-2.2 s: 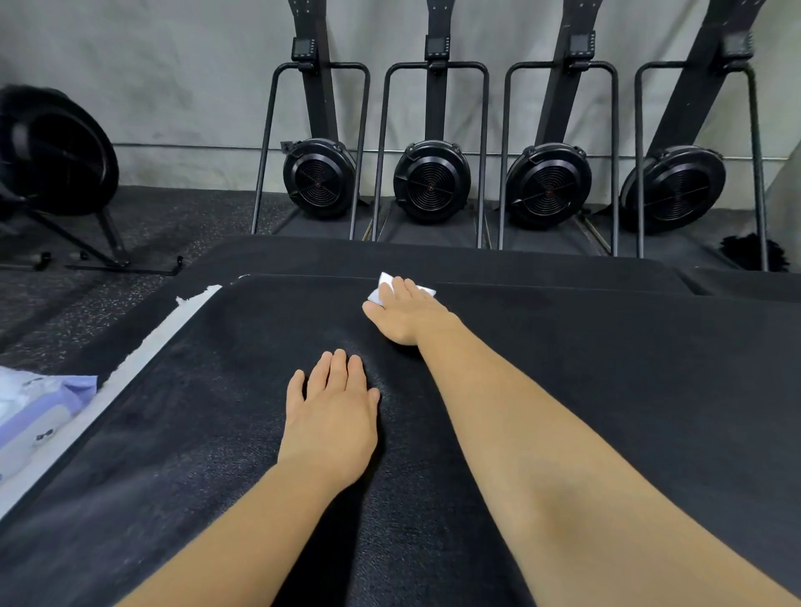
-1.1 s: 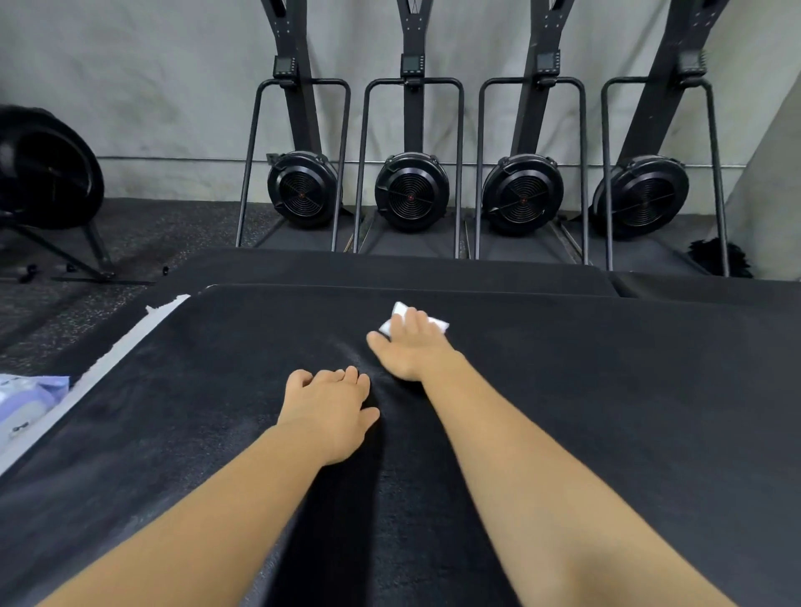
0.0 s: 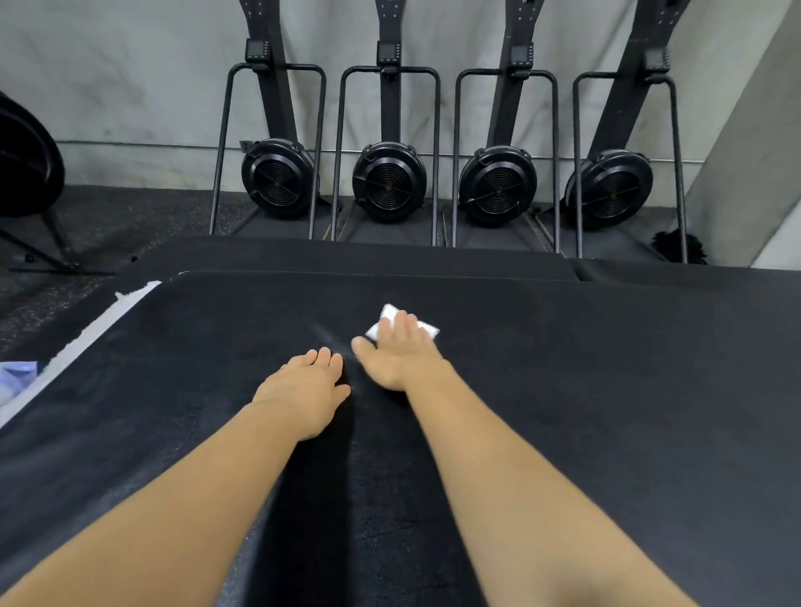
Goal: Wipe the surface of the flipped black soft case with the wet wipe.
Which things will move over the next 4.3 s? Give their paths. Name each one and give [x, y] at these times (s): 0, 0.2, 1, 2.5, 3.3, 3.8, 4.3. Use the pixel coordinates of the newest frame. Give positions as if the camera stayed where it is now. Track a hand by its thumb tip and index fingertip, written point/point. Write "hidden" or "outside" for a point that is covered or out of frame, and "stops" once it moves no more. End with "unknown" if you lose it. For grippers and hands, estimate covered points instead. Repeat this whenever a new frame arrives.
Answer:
folded white wet wipe: [399, 325] [374, 332] [447, 333] [390, 379] [417, 398] [478, 387] [491, 398]
left hand: [346, 381]/[337, 351] [347, 382]/[338, 347] [344, 380]/[337, 347] [326, 440]/[317, 396] [310, 473]/[319, 423] stops
right hand: [359, 338]/[385, 326] [349, 345]/[360, 323] [408, 343]/[437, 328] [358, 401]/[374, 368] [369, 422]/[400, 391] [451, 404]/[458, 385] [444, 418]/[472, 380]

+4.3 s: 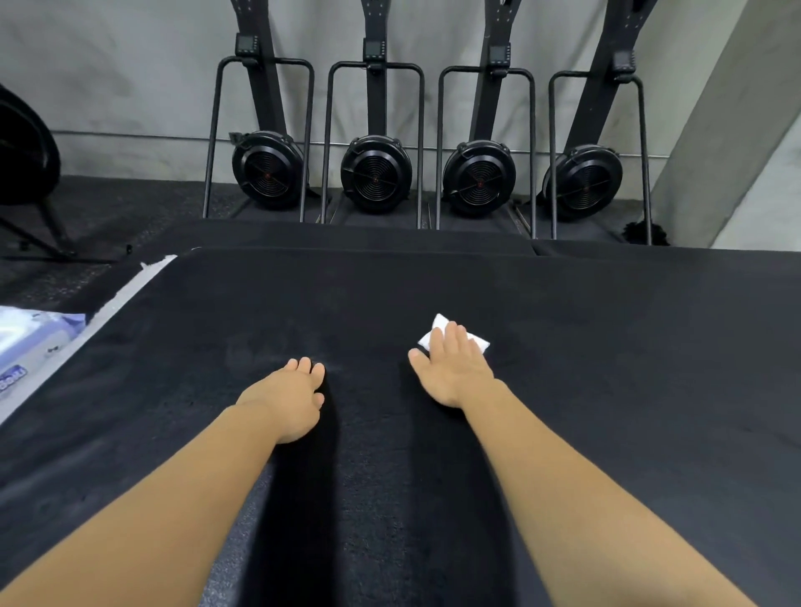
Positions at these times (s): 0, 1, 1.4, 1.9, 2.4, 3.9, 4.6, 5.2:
folded white wet wipe: [452, 337] [488, 333] [377, 372] [447, 364] [452, 379] [345, 438] [497, 395] [326, 471]
left hand: [315, 388]/[318, 356] [313, 390]/[319, 357] [312, 393]/[317, 364] [305, 421]/[308, 381] [307, 453]/[318, 403] [301, 458]/[310, 428] [301, 459]/[309, 416] [260, 487]/[279, 434]
right hand: [415, 350]/[438, 326] [464, 349]/[475, 335] [337, 393]/[361, 360] [427, 382]/[432, 377] [417, 399]/[433, 371] [311, 468]/[324, 421] [462, 411]/[479, 382] [277, 520]/[308, 450]

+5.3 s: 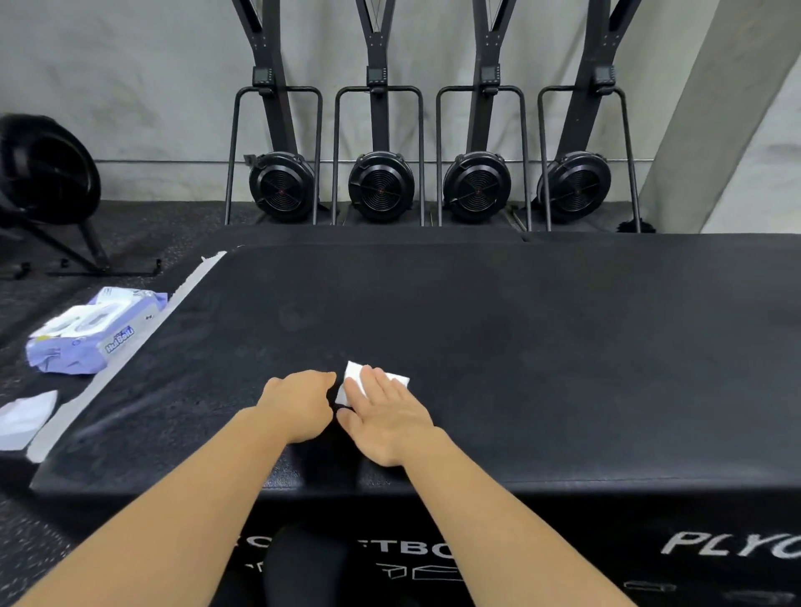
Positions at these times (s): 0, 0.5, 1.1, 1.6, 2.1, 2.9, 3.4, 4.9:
folded white wet wipe: [369, 383] [498, 360] [374, 405] [515, 383] [380, 420] [490, 416] [408, 454] [666, 445]
left hand: [320, 394]/[331, 365] [340, 412]/[337, 390] [330, 409]/[333, 399] [349, 412]/[335, 393] [334, 410]/[334, 400] [352, 421]/[354, 393] [350, 418]/[349, 407] [424, 407]/[435, 413]
right hand: [345, 407]/[353, 372] [478, 375]/[483, 365] [343, 433]/[354, 392] [488, 401]/[496, 381] [340, 455]/[364, 407] [452, 439]/[470, 401] [382, 490]/[388, 434] [643, 464]/[632, 436]

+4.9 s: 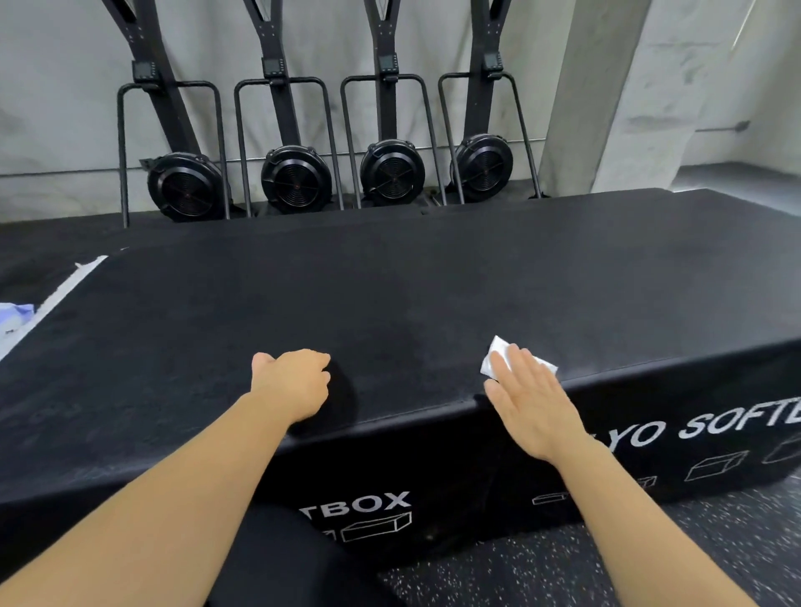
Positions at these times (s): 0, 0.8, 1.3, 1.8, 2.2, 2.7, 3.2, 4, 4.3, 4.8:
folded white wet wipe: [514, 360] [415, 362] [457, 343] [364, 347] [469, 325] [365, 340] [435, 316] [345, 329] [407, 305] [448, 294]
left hand: [310, 367]/[321, 371] [301, 370]/[327, 354] [299, 375]/[327, 356] [296, 379]/[326, 359] [301, 383]/[325, 359] [300, 387]/[326, 368] [303, 386]/[323, 361] [304, 362]/[296, 379] [334, 355]/[315, 321] [351, 362]/[313, 316]
right hand: [495, 379]/[494, 361] [392, 381]/[395, 362] [422, 356]/[443, 343] [354, 369]/[346, 350] [472, 344]/[455, 327] [332, 356]/[348, 347] [425, 331]/[421, 326] [315, 345]/[327, 326] [391, 318]/[392, 309] [413, 302]/[438, 291]

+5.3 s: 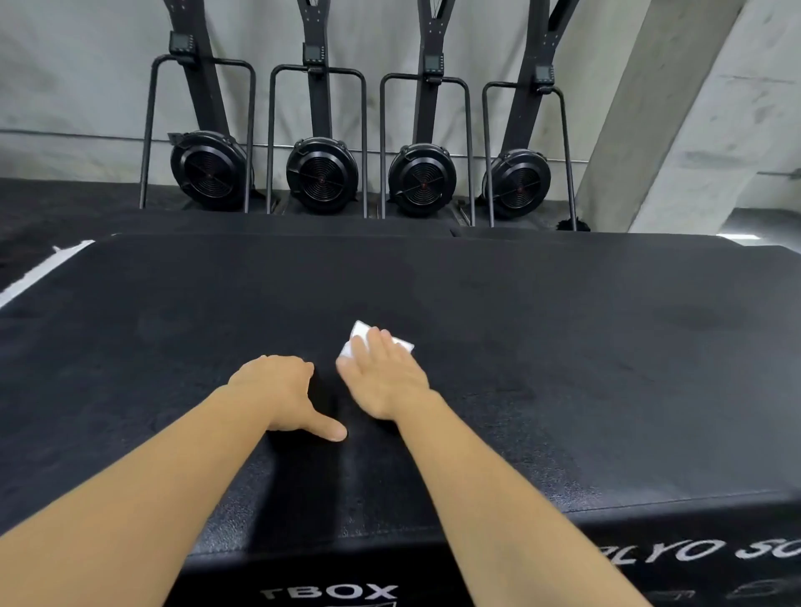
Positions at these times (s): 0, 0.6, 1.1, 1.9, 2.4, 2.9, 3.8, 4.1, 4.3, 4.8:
folded white wet wipe: [372, 343] [474, 333] [356, 326] [404, 318] [367, 321] [467, 322] [471, 292] [457, 290] [392, 291] [454, 278]
left hand: [347, 434]/[310, 376] [347, 434]/[307, 376] [347, 435]/[311, 358] [347, 436]/[314, 361] [351, 434]/[315, 382] [350, 434]/[303, 398] [371, 310]/[348, 291] [395, 339]/[349, 292] stops
right hand: [350, 358]/[359, 342] [432, 330]/[466, 326] [337, 340]/[340, 335] [374, 326]/[388, 321] [350, 329]/[354, 340] [431, 328]/[455, 313] [454, 307]/[454, 292] [433, 302]/[442, 284] [371, 299]/[376, 284] [440, 287]/[439, 278]

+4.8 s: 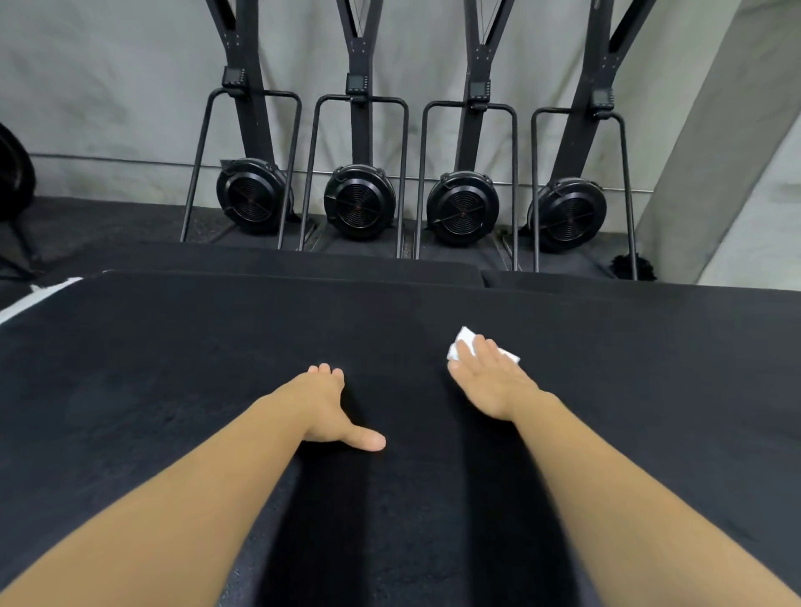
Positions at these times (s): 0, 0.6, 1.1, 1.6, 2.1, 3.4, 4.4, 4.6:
folded white wet wipe: [477, 349] [391, 344] [484, 335] [393, 330] [432, 324] [461, 310] [438, 296] [494, 300]
left hand: [384, 441]/[339, 363] [384, 442]/[339, 361] [384, 442]/[339, 362] [384, 442]/[343, 359] [384, 442]/[340, 361] [382, 444]/[339, 361] [384, 449]/[361, 344] [382, 452]/[361, 351]
right hand: [457, 362]/[459, 346] [360, 353]/[368, 349] [469, 347]/[473, 336] [356, 339]/[377, 326] [411, 336]/[414, 334] [443, 314]/[447, 326] [420, 303]/[426, 311] [475, 305]/[474, 313]

